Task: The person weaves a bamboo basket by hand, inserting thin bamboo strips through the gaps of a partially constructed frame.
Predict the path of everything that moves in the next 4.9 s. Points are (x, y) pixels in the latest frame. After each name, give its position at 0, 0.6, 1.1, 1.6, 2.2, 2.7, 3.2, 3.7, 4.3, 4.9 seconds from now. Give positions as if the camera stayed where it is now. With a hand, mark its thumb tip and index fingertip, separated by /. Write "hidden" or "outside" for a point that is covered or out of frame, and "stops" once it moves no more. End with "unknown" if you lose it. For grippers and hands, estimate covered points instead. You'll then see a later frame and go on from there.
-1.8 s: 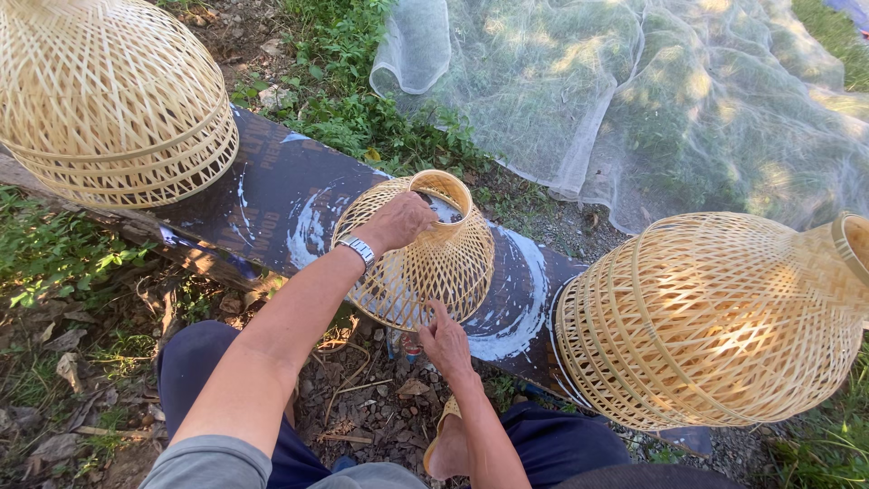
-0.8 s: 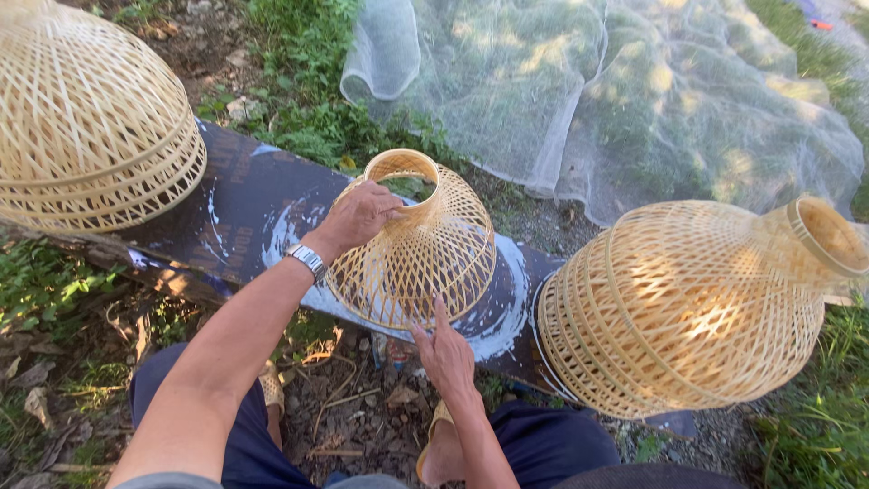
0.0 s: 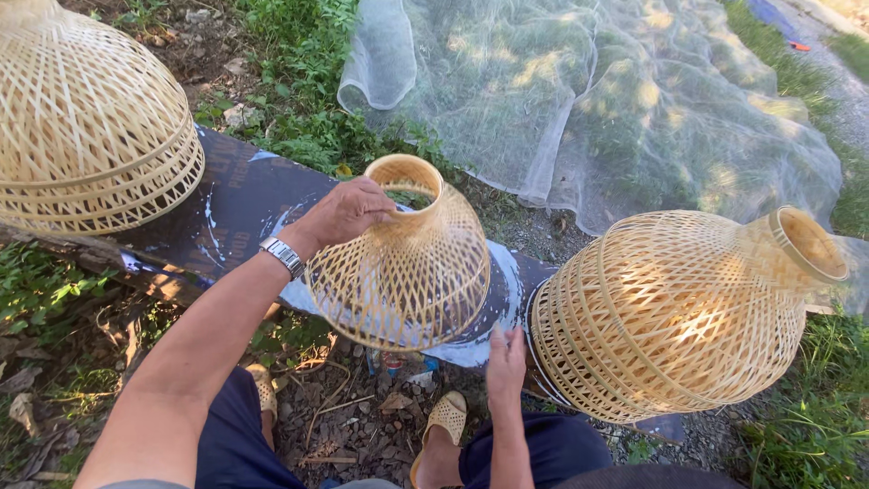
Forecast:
woven bamboo basket: (399, 255) (375, 273) (392, 279) (394, 282) (391, 285) (392, 283) (391, 284) (395, 291) (397, 291) (394, 298)
left hand: (387, 223)/(391, 210) (398, 208)/(396, 209) (412, 213)/(412, 204) (424, 212)/(424, 204) (423, 213)/(422, 203) (418, 214)/(419, 203) (422, 216)/(422, 206) (421, 217)/(423, 209) (423, 216)/(423, 204) (429, 218)/(428, 208)
right hand: (496, 329)/(516, 321) (446, 353)/(446, 337) (455, 339)/(453, 324) (462, 345)/(452, 322) (461, 341)/(455, 325) (470, 339)/(469, 325) (465, 351)/(464, 330) (459, 355)/(458, 337) (465, 353)/(462, 331) (456, 361)/(454, 342)

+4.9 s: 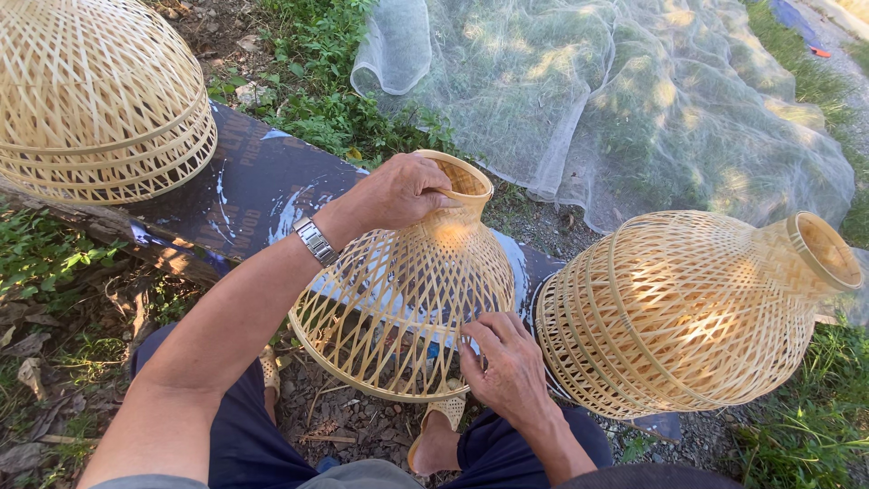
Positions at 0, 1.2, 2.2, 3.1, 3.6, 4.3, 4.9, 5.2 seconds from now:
woven bamboo basket: (407, 283) (417, 265) (412, 275) (411, 278) (417, 269) (419, 263) (416, 260) (416, 257)
left hand: (447, 205)/(447, 194) (432, 200)/(437, 186) (436, 204)/(442, 192) (438, 208)/(446, 196) (438, 204)/(439, 190) (432, 198)/(432, 184) (420, 217)/(429, 209) (421, 214)/(433, 206)
right hand: (467, 348)/(466, 330) (490, 353)/(497, 337) (481, 350)/(473, 325) (472, 357)/(465, 331) (479, 345)/(487, 331) (485, 349)/(492, 341) (483, 336)/(478, 322) (462, 338)/(468, 326)

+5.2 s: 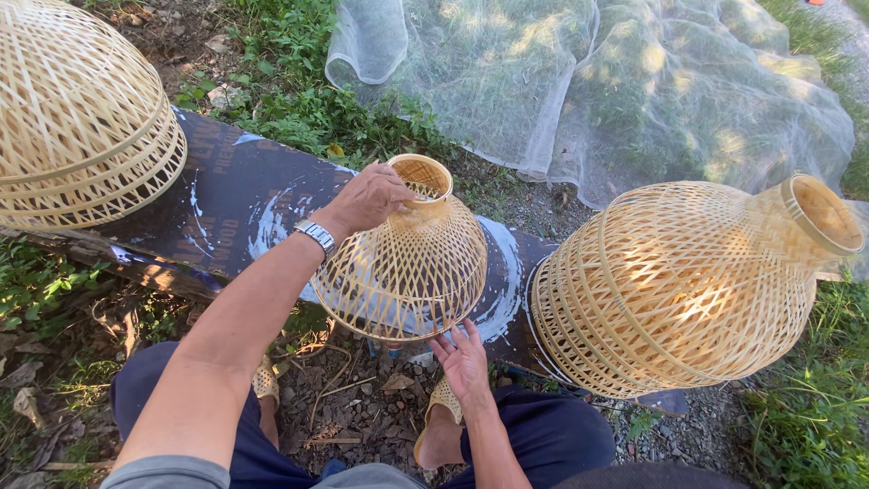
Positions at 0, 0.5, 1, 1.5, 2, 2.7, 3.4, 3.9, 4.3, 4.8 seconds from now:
woven bamboo basket: (402, 253) (392, 253) (393, 255) (396, 247) (395, 241) (395, 211) (337, 199) (351, 218) (355, 227) (347, 236)
left hand: (402, 209)/(413, 200) (420, 209)/(406, 206) (411, 202)/(403, 196) (415, 197)/(413, 188) (410, 200)/(416, 180) (367, 170)/(372, 156) (325, 115)/(329, 102) (350, 138)/(354, 121) (355, 148)/(362, 129) (357, 154)/(365, 136)
right hand: (457, 331)/(463, 317) (444, 336)/(455, 319) (417, 330)/(433, 298) (474, 327)/(464, 315) (453, 339)/(447, 321) (431, 348)/(426, 337) (402, 297)/(428, 258) (378, 307)/(410, 260) (378, 309)/(413, 274) (386, 308)/(413, 279)

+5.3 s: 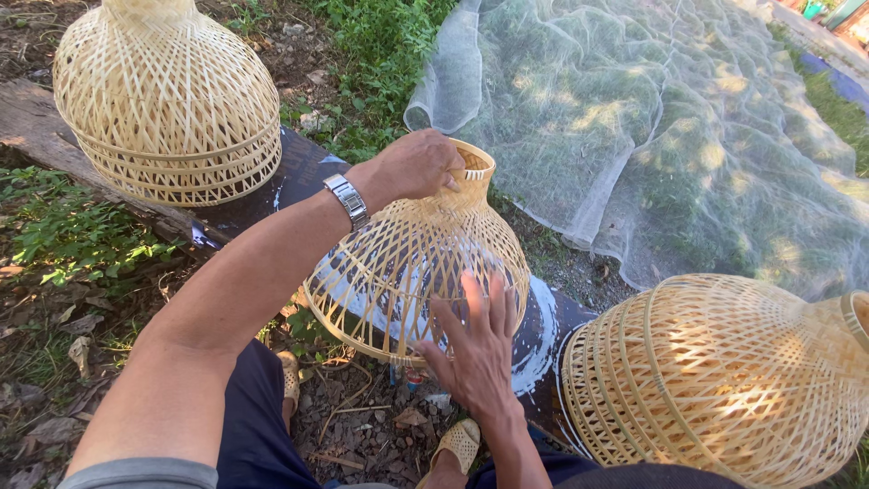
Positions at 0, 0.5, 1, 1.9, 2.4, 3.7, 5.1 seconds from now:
woven bamboo basket: (418, 258) (418, 245) (431, 249) (422, 255) (423, 256) (465, 260) outside
left hand: (455, 192)/(450, 182) (442, 182)/(441, 174) (462, 174)/(462, 169) (493, 201)/(487, 195) (491, 205)/(489, 196) (447, 197)/(454, 187) outside
right hand: (419, 343)/(437, 304) (468, 338)/(497, 304) (511, 344)/(520, 330) (465, 330)/(459, 313) (460, 333)/(458, 318) (455, 380)/(457, 369) unknown

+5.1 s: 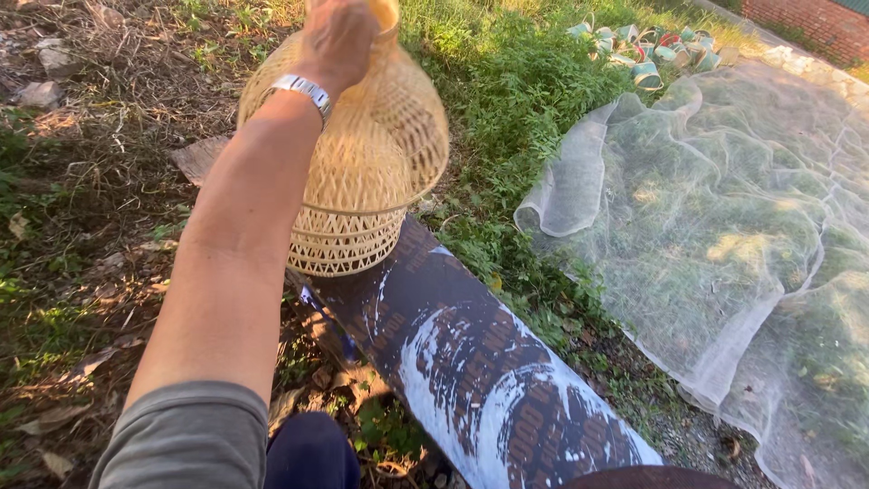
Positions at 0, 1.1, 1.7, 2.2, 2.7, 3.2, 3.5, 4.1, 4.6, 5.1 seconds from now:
woven bamboo basket: (346, 111) (392, 172) stops
woven bamboo basket: outside outside outside outside outside (689, 387) (575, 403) (569, 403) (567, 411) (561, 408)
left hand: (358, 27)/(363, 32) (387, 154)/(396, 134) (479, 383)/(481, 356) (469, 372)/(476, 351) (466, 376)/(472, 357) (473, 357)/(478, 336) (470, 356)/(476, 335) (541, 373)/(555, 347) (616, 418)/(595, 400) (594, 396)/(605, 397)

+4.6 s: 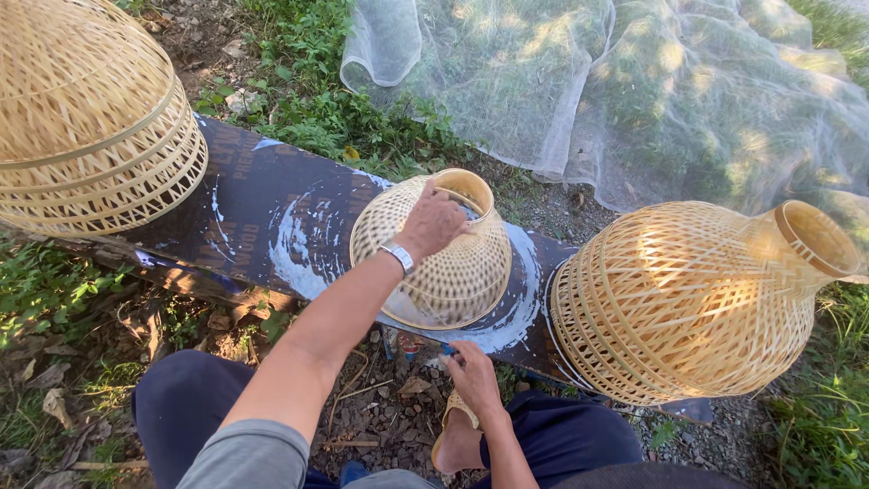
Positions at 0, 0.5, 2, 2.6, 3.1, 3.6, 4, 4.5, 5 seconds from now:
woven bamboo basket: (432, 250) (426, 250) (420, 246) (413, 243) (416, 244) (430, 207) (426, 204) (423, 215) (429, 227)
left hand: (470, 235)/(450, 229) (446, 226)/(455, 223) (439, 227)/(456, 218) (441, 234)/(443, 206) (440, 226)/(439, 225) (381, 153)/(377, 149) (368, 149)/(362, 146) (373, 154)/(375, 144) (416, 172)/(409, 166)
right hand: (444, 359)/(453, 343) (432, 328)/(439, 302) (421, 310)/(431, 301) (427, 342)/(439, 326) (433, 317)/(443, 303) (469, 292)/(453, 263) (458, 273)/(447, 243) (483, 293)/(455, 257) (435, 335)/(429, 321)

